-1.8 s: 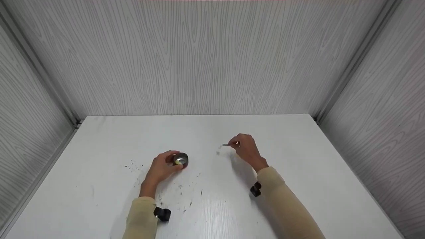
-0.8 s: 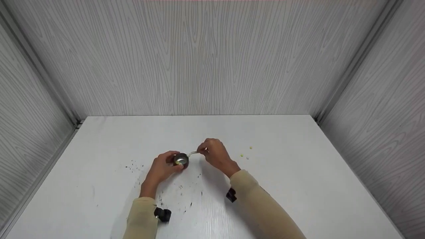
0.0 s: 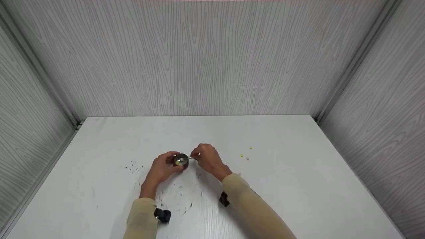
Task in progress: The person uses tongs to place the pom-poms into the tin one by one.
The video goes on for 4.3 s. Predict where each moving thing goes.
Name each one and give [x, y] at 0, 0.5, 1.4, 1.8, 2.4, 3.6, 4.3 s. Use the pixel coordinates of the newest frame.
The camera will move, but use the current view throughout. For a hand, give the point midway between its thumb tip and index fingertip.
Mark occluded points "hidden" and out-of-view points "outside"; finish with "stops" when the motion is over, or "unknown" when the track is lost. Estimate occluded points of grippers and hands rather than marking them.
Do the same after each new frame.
small metal tongs: [191, 157] [196, 155] [226, 150] [239, 151] [249, 153] [251, 153] [245, 150]
right hand: [190, 152] [195, 150] [223, 147] [237, 148] [247, 149] [249, 150] [243, 146]

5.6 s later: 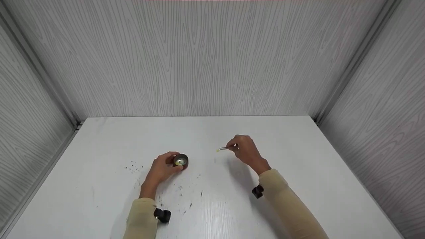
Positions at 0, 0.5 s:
small metal tongs: [228, 148] [219, 148]
yellow pom-pom: [218, 150] [209, 151]

